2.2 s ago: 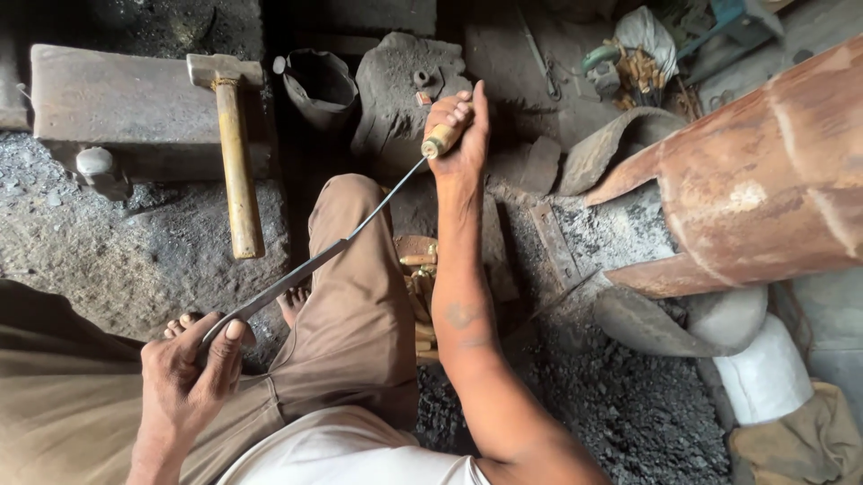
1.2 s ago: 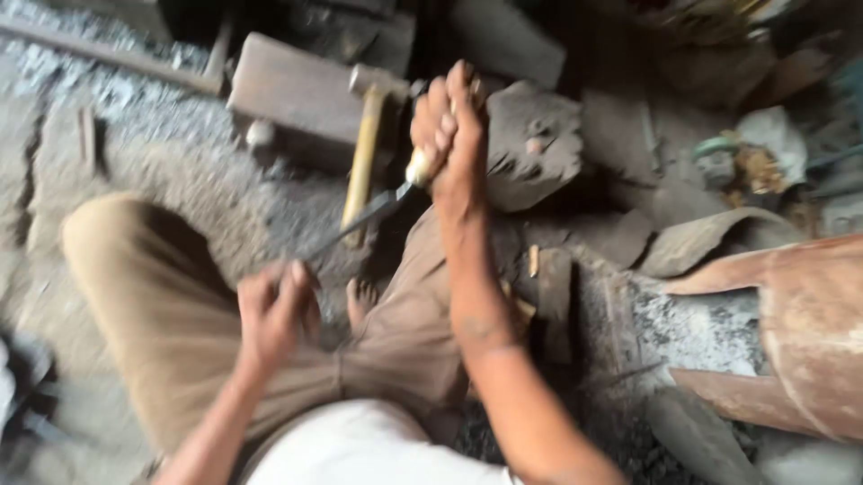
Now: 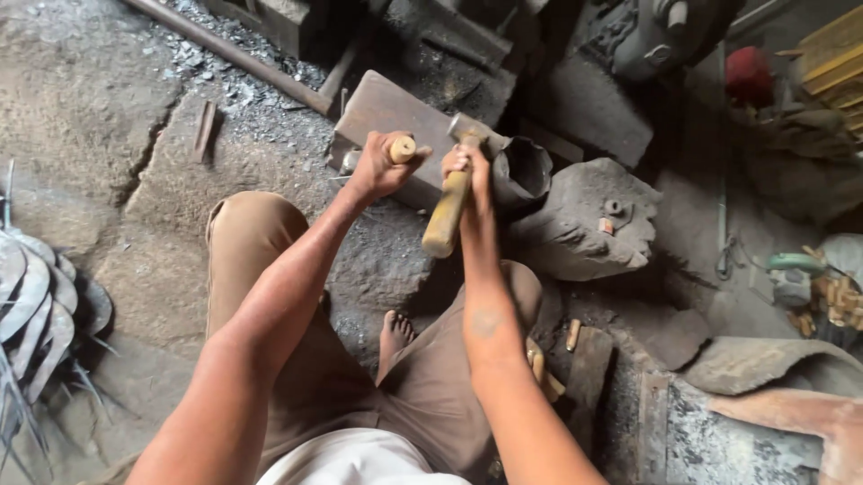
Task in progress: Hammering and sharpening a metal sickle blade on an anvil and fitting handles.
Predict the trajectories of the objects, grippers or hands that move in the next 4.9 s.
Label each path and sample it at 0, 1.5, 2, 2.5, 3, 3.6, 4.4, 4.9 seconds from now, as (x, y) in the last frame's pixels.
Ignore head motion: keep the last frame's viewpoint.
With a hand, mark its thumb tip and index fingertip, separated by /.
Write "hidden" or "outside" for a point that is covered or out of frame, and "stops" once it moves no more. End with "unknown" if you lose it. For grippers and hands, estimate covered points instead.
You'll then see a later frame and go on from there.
hammer with yellow wooden handle: (454, 182) (462, 233) (455, 224) (493, 173) (464, 221) (506, 178) (608, 110) (462, 177)
sickle with wooden handle: (401, 152) (393, 153) (373, 204) (397, 167) (399, 161) (401, 166) (378, 245) (386, 239)
left hand: (430, 152)/(404, 163) (414, 150)/(403, 157) (398, 123)/(408, 139) (407, 167)/(389, 173) (420, 159)/(401, 166) (424, 162)/(410, 175) (416, 166)/(410, 193) (417, 163)/(413, 190)
right hand: (465, 152)/(457, 152) (434, 216)/(445, 206) (438, 185)/(446, 204) (487, 170)/(469, 172) (473, 173)/(463, 199) (521, 157)/(499, 180) (666, 68)/(587, 86) (475, 137)/(452, 170)

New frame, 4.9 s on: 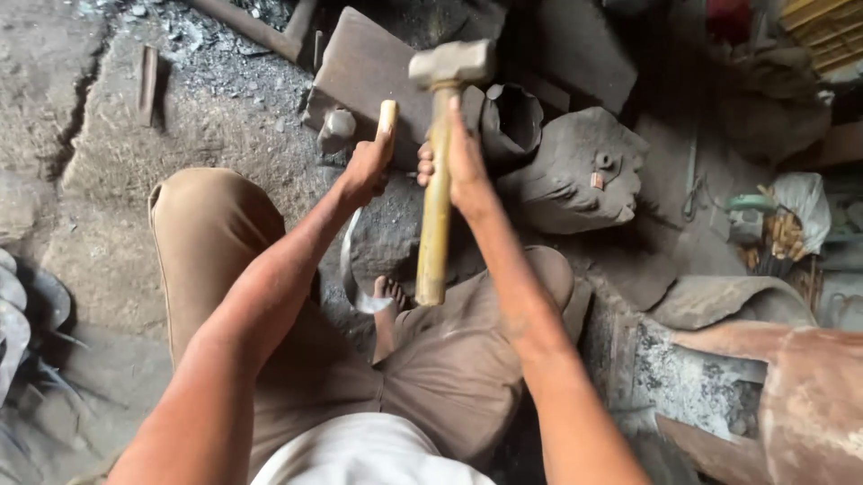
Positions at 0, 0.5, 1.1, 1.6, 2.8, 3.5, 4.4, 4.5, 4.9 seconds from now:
hammer with yellow wooden handle: (440, 162) (434, 194) (460, 215) (438, 208) (444, 175) (522, 162) (402, 147) (405, 148) (406, 178)
sickle with wooden handle: (353, 222) (349, 241) (312, 61) (360, 138) (351, 157) (396, 144) (379, 123) (381, 121) (356, 109)
left hand: (387, 137)/(383, 168) (389, 143)/(385, 175) (346, 92)/(335, 87) (354, 197)/(362, 189) (371, 200)/(378, 226) (367, 189)/(370, 211) (369, 197)/(371, 229) (369, 197)/(369, 229) (351, 192)/(350, 207)
right hand: (454, 113)/(428, 149) (436, 145)/(431, 171) (460, 189)/(442, 190) (416, 204)/(421, 210) (441, 172)/(450, 180) (471, 181)/(486, 180) (385, 171)/(396, 162) (387, 171)/(397, 164) (383, 180)/(387, 186)

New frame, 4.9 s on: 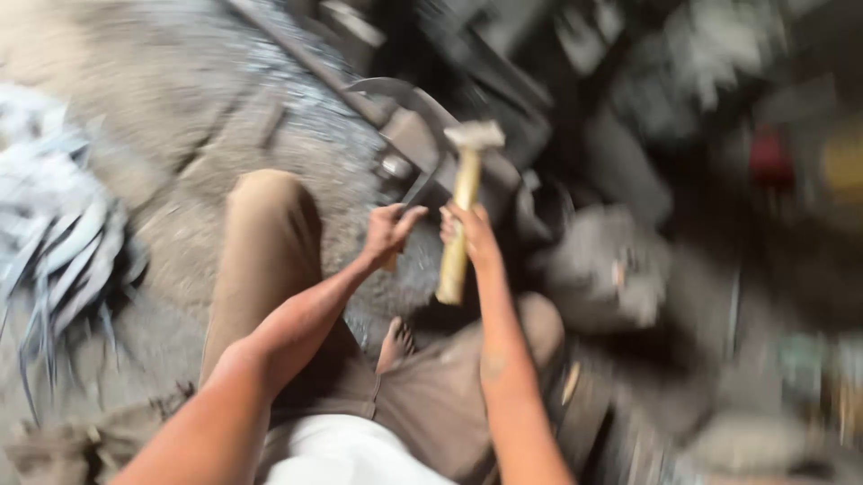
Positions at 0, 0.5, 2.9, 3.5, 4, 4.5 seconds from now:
hammer with yellow wooden handle: (462, 205) (478, 185) (461, 179) stops
sickle with wooden handle: (434, 141) (183, 91) hidden hidden hidden hidden
left hand: (417, 203)/(413, 218) (200, 175)/(185, 176) (214, 319)/(178, 323) (190, 299)/(154, 308) (175, 286)/(140, 296) (168, 282)/(142, 299)
right hand: (444, 205)/(446, 212) (455, 202)/(473, 206) (214, 372)/(235, 359) (581, 212)/(590, 205) (706, 199)/(708, 193) unknown

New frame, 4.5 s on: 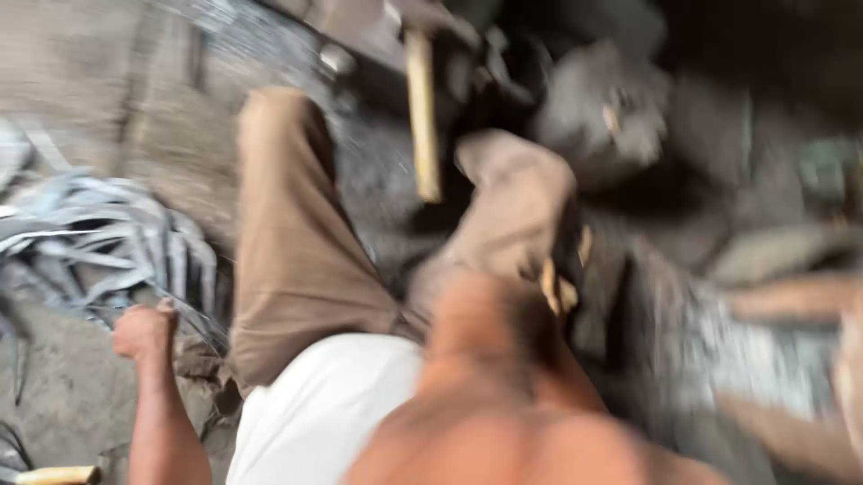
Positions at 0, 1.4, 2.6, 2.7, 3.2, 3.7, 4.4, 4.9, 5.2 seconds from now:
hammer with yellow wooden handle: (422, 101) (448, 125) (533, 150) (456, 150) (447, 137) (467, 184) (457, 179) (457, 179) (423, 188)
curved steel sickle blade: hidden (61, 279) (385, 144) (391, 135) (417, 129) (380, 118) (393, 134) (394, 143) (328, 141)
left hand: (174, 303)/(156, 326) (96, 352)/(71, 342) (368, 192)/(379, 213) (371, 187)/(380, 211) (395, 190)/(397, 216) (376, 177)/(384, 199) (374, 188)/(369, 190) (348, 167)/(356, 168) (321, 163)/(324, 165)

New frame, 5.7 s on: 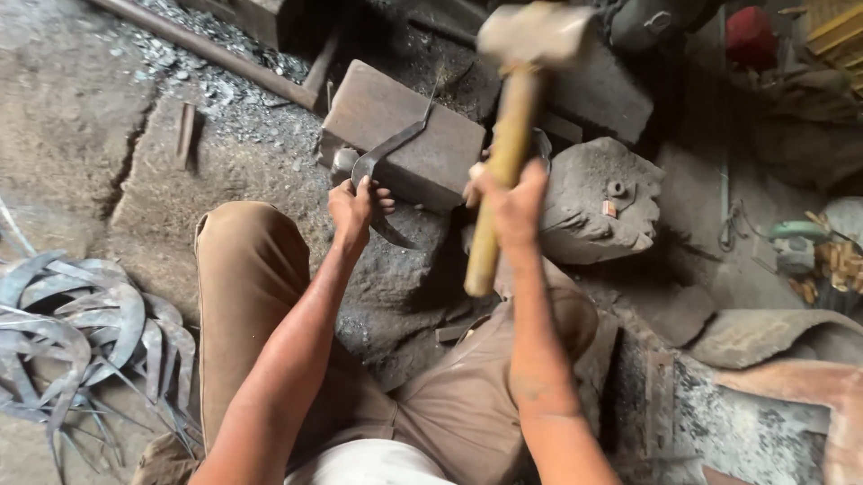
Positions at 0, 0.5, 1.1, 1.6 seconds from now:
hammer with yellow wooden handle: (510, 141) (467, 178) (552, 155) (491, 175)
curved steel sickle blade: (371, 158) (380, 157) (387, 182) (401, 174)
left hand: (368, 177)/(375, 186) (370, 173)/(378, 182) (376, 199)/(369, 204) (377, 201)/(374, 202)
right hand: (470, 172)/(485, 167) (440, 185)/(454, 182) (543, 140)/(508, 157) (479, 156)/(466, 186)

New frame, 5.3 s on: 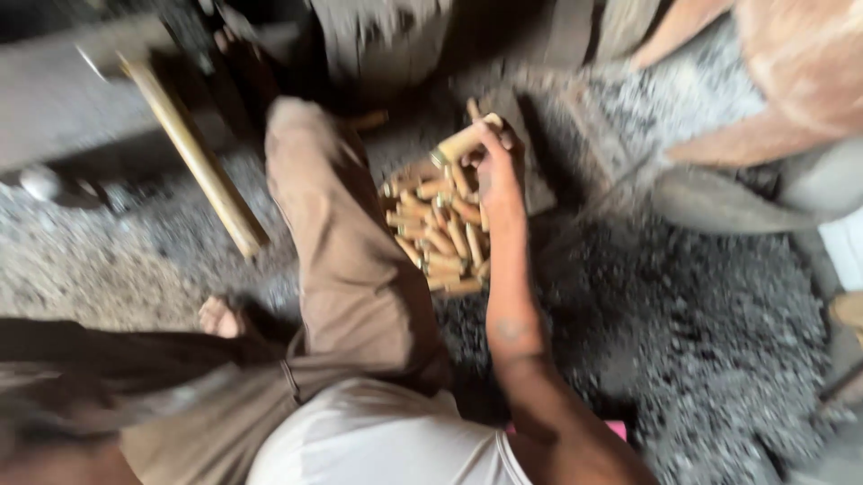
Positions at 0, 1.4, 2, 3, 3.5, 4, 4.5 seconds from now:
hammer with yellow wooden handle: (178, 135) (178, 135) (178, 135) (178, 135) (178, 135) (258, 165) (272, 143)
curved steel sickle blade: (169, 400) (261, 272) (268, 282) (214, 323) (79, 258) (77, 187) (112, 173)
short wooden handle: (465, 140) (371, 22) (350, 7) (222, 135) (43, 186) (65, 176) (95, 159)
left hand: outside/(24, 426) (216, 350)/(243, 344) (248, 376)/(242, 365) (248, 365)/(262, 349) (89, 310)/(79, 306) (101, 164)/(94, 153) (125, 141)/(140, 175)
right hand: (474, 128)/(479, 123) outside outside outside/(207, 51) outside/(40, 201) (206, 181)/(194, 147) (199, 104)/(207, 119)

